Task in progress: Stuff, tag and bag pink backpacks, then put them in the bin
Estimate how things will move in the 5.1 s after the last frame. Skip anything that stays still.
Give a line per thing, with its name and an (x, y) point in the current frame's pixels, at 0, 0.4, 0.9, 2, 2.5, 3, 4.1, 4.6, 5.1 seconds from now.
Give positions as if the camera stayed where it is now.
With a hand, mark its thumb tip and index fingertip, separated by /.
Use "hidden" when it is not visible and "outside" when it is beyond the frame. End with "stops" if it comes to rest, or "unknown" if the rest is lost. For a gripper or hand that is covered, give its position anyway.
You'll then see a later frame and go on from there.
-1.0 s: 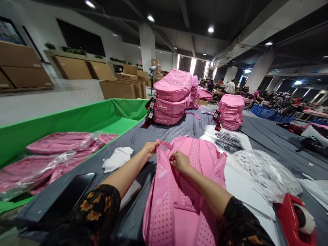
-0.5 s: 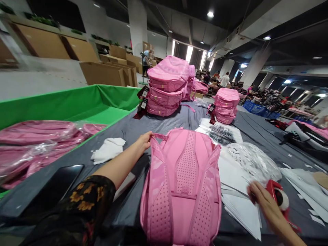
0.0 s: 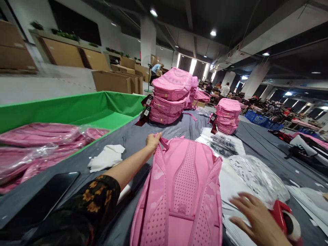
pink backpack: (180, 191) (179, 171) (179, 160) (182, 185) (181, 167) (190, 157) (181, 180) (179, 170) (181, 168)
left hand: (161, 133)/(158, 139) (155, 137)/(155, 142) (155, 130)/(158, 137) (190, 143)/(190, 140) (209, 158)/(212, 160) (211, 157)/(211, 153) (201, 194)/(197, 209) unknown
right hand: (231, 217)/(233, 210) (157, 144)/(157, 148) (160, 141)/(160, 141) (215, 150)/(216, 155) (211, 155)/(214, 155) (214, 155)/(219, 154) (191, 150)/(196, 147) (191, 150)/(194, 143) (187, 155)/(193, 147)

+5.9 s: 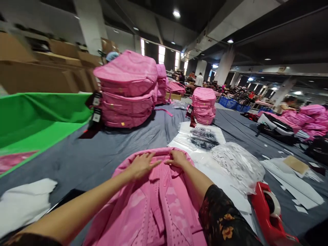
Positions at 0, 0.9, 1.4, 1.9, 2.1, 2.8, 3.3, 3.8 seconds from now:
pink backpack: (151, 202) (150, 179) (148, 180) (151, 173) (146, 190) (154, 202) (155, 208) outside
right hand: (164, 161)/(169, 156) (178, 154)/(175, 149) (129, 159)/(133, 155) (138, 195)/(138, 184) (147, 227)/(145, 213) (157, 198)/(150, 194) outside (156, 233)/(152, 231)

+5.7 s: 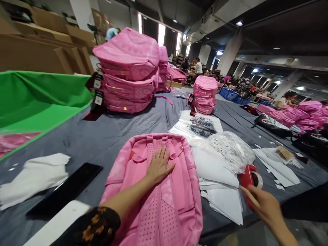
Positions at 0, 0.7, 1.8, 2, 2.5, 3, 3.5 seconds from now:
clear plastic bag: hidden hidden hidden hidden (199, 127) (191, 131) (173, 138)
left hand: (172, 162)/(168, 151) (169, 164)/(168, 152) (173, 164)/(167, 154) (171, 164)/(167, 153) (167, 164)/(168, 152) (167, 165)/(169, 152) (167, 155)/(170, 152)

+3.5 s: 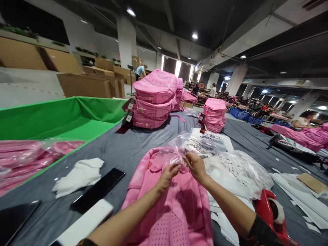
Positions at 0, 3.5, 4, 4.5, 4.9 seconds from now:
pink backpack: (169, 202) hidden (169, 173) stops
clear plastic bag: (187, 150) hidden (167, 186) (165, 191) (165, 191)
black hang tag with barcode: hidden hidden (197, 245) outside outside

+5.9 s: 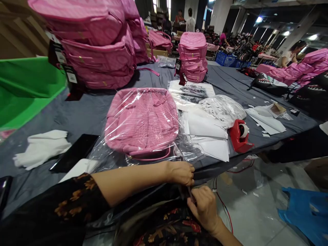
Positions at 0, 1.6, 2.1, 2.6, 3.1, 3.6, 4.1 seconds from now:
clear plastic bag: (142, 133) (149, 140) (148, 142) (144, 145) (146, 143) (147, 141) (148, 134)
left hand: (188, 180)/(185, 183) (192, 176)/(196, 171) (83, 206)/(82, 189) (67, 210)/(85, 196) (85, 188)/(89, 195) (82, 208)/(100, 193) (84, 166)/(94, 170)
right hand: (191, 194)/(190, 201) (208, 158)/(207, 160) (209, 158)/(214, 160) (212, 153)/(211, 156) (204, 147)/(207, 153) (211, 154)/(208, 154) (200, 133)/(199, 138)

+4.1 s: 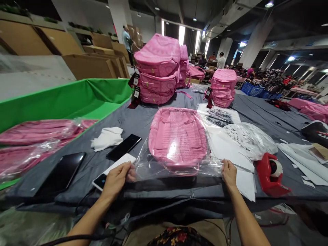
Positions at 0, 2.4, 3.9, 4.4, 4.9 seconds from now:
left hand: (131, 162)/(133, 167) (182, 160)/(173, 162) unknown
right hand: (225, 157)/(222, 163) (236, 159)/(237, 167) (262, 171)/(259, 172) (281, 178)/(281, 185) (278, 185)/(281, 200)

